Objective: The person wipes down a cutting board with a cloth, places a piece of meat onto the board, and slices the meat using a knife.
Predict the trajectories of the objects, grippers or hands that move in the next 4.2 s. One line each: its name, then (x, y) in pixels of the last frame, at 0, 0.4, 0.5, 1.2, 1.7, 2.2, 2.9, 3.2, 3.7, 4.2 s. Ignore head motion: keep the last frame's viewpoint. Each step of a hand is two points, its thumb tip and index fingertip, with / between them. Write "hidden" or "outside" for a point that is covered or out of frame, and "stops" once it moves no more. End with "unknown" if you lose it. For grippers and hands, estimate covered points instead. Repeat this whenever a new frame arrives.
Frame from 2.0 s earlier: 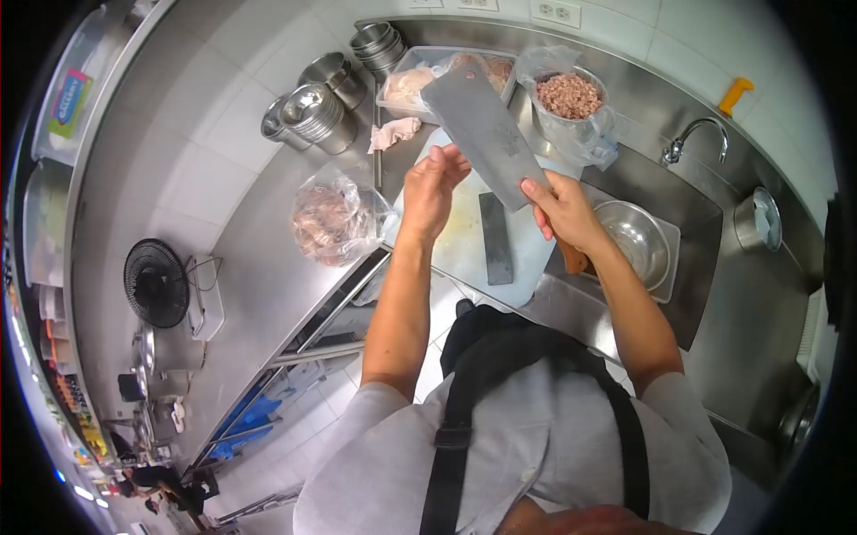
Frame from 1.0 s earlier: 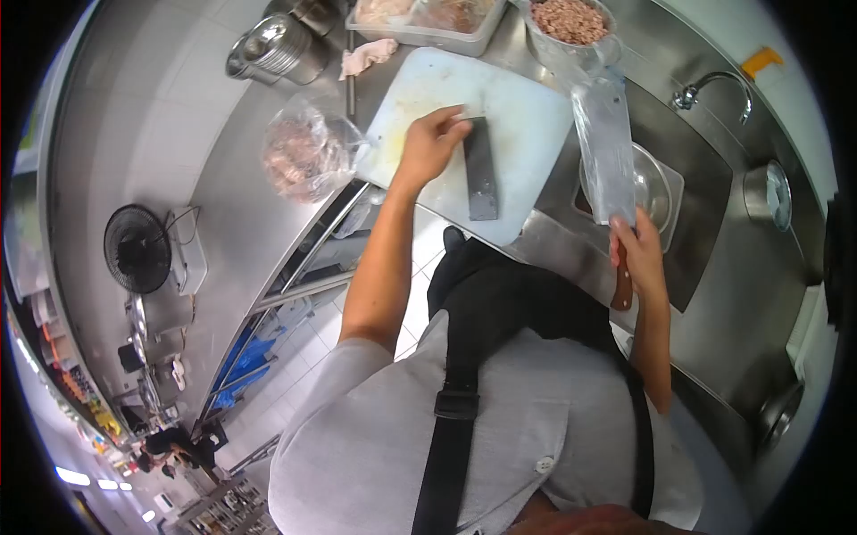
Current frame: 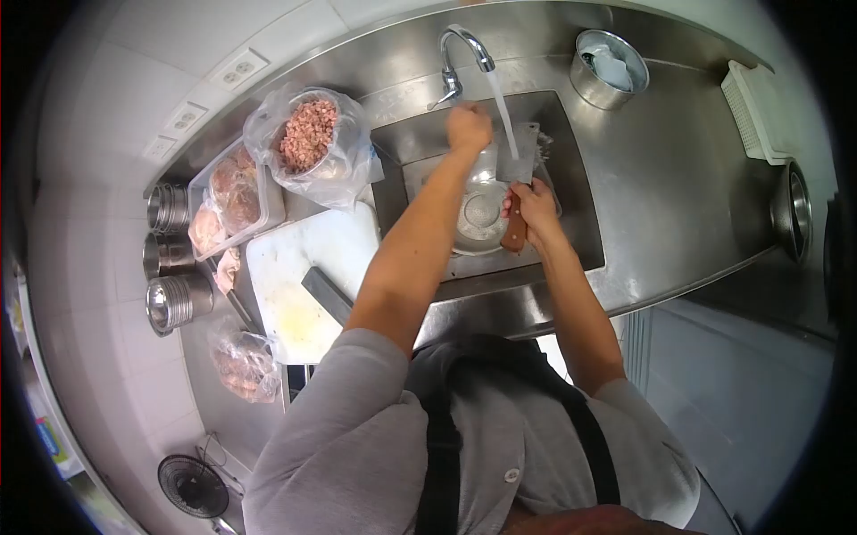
cleaver with wooden handle: (520, 171) (533, 168) (513, 162) (485, 223) (437, 273) (435, 300) (455, 264) (476, 248) (488, 252) (497, 260)
dark sharpening stone: (328, 294) (328, 294) (328, 294) (329, 296) (266, 298) (248, 295) stops
pale pink cloth: (228, 270) (228, 270) (228, 270) (228, 270) (228, 270) (226, 266) (287, 299) (388, 289) (363, 298) (414, 263)
left hand: (482, 110)/(485, 111) (492, 104)/(492, 106) (443, 101)/(452, 104) (362, 317)/(308, 310) (273, 323)/(265, 314) (221, 285)/(212, 280) (298, 309)/(276, 295) (371, 306)/(363, 286) (351, 320)/(335, 301) (394, 279)/(397, 265)
right hand: (512, 182)/(512, 182) (528, 209)/(527, 179) (536, 207)/(522, 178) (518, 258)/(505, 230) (470, 310)/(471, 307) (452, 344)/(453, 345) (478, 312)/(476, 306) (499, 297)/(497, 291) (506, 298)/(508, 298) (509, 311)/(509, 306)

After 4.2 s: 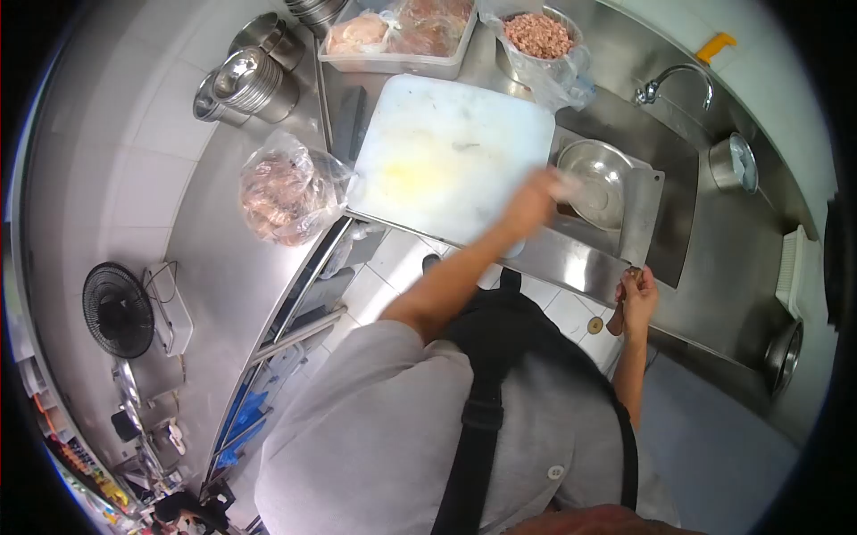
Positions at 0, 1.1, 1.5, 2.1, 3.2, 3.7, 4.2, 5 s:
cleaver with wooden handle: (639, 227) (639, 243) (636, 230) (629, 220) (466, 144) (465, 148) (471, 142) (471, 150)
pale pink cloth: (570, 189) (402, 155) (452, 182) (541, 201) (253, 272) stops
left hand: (547, 190)/(555, 181) (413, 183)/(423, 155) (450, 176)/(452, 155) (544, 215)/(554, 212) (236, 208)/(234, 210) (264, 186)/(259, 181) (271, 182)/(268, 169) (299, 177)/(297, 170)
right hand: (624, 273)/(625, 270) (631, 288)/(630, 284) (625, 272)/(626, 273) (625, 273)/(625, 265) (480, 193)/(484, 168) (476, 198)/(481, 170) (485, 189)/(488, 166) (500, 198)/(499, 178)

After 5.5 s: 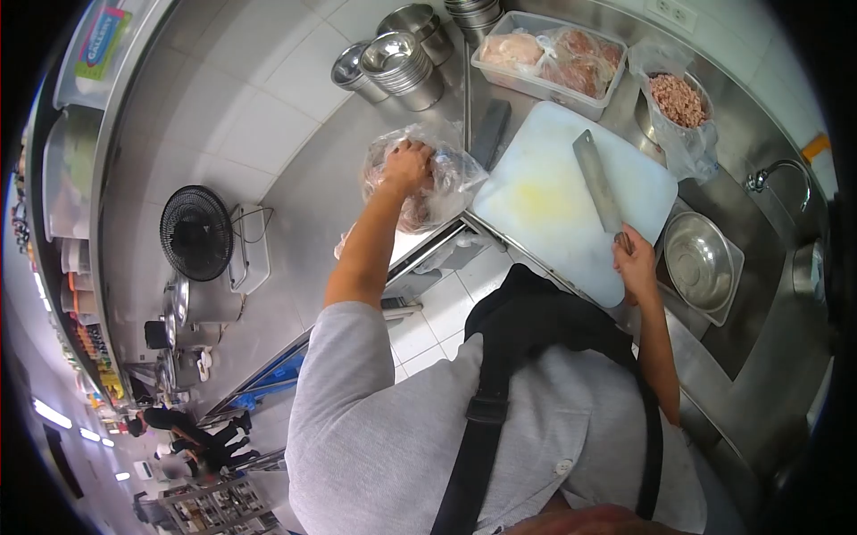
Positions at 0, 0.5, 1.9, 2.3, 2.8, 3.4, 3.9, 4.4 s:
cleaver with wooden handle: (601, 191) (602, 189) (662, 219) (657, 218) (655, 208) (654, 208) (663, 214) (658, 208)
left hand: (427, 169)/(433, 156) (424, 161)/(426, 151) (545, 168)/(545, 169) (600, 196)/(600, 169) (617, 199)/(620, 185) (609, 196)/(615, 181) stops
right hand: (615, 245)/(617, 225) (613, 244)/(616, 224) (668, 274)/(670, 252) (666, 274)/(667, 255) (666, 251)/(670, 254) (664, 253)/(667, 251) (680, 261)/(683, 255) (676, 250)/(682, 244)

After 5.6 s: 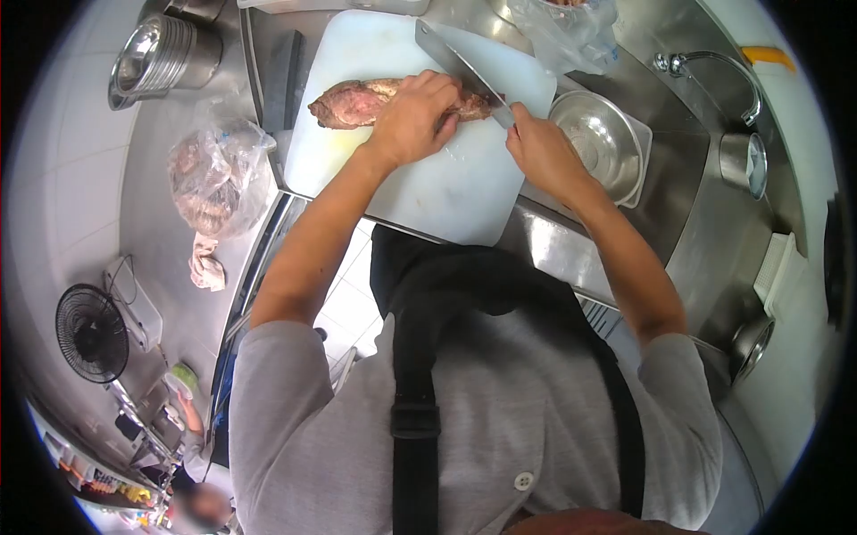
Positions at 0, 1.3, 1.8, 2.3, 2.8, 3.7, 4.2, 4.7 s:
cleaver with wooden handle: (471, 80) (488, 94) (463, 80) (505, 104) (493, 102) (458, 81) (481, 100) (483, 105)
right hand: (512, 131)/(518, 124) (533, 150)/(539, 139) (504, 129)/(508, 120) (553, 163)/(558, 150) (540, 158)/(546, 147) (500, 131)/(500, 123) (532, 164)/(528, 151) (531, 171)/(530, 162)

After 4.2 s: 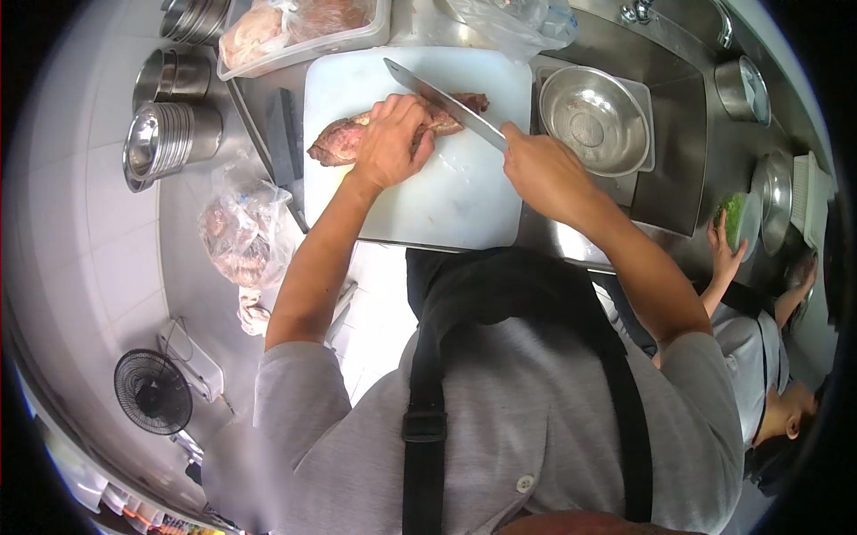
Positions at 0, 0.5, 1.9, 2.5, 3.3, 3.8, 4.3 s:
cleaver with wooden handle: (455, 110) (458, 114) (444, 101) (431, 102) (464, 119) (460, 120) (427, 109)
right hand: (519, 157)/(514, 145) (521, 164)/(519, 155) (493, 149)/(486, 138) (483, 159)/(477, 137) (519, 173)/(517, 163) (519, 172)/(522, 166) (479, 162)/(476, 148)

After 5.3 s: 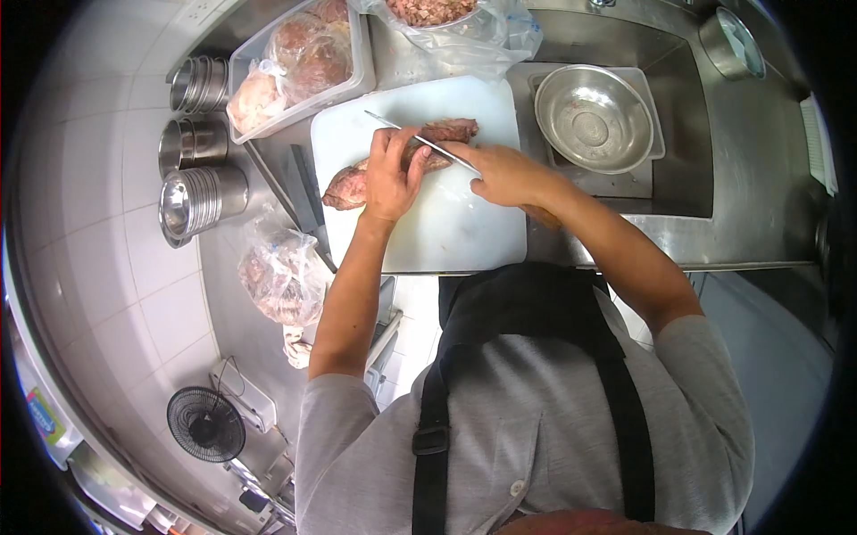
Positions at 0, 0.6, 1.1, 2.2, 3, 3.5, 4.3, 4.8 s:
cleaver with wooden handle: (435, 147) (427, 153) (435, 143) (417, 141) (428, 156) (425, 159) (442, 163) (417, 144)
left hand: (427, 151)/(416, 128) (417, 157)/(409, 140) (425, 174)/(420, 166) (418, 167)/(413, 158) (398, 144)/(392, 132) (395, 147)/(389, 135) (415, 178)/(410, 165) (415, 180)/(409, 167)
right hand: (475, 184)/(442, 146) (463, 195)/(443, 150) (479, 180)/(489, 171) (461, 176)/(472, 167) (443, 148)/(437, 118) (460, 189)/(466, 168) (492, 210)/(504, 201) (460, 190)/(474, 181)

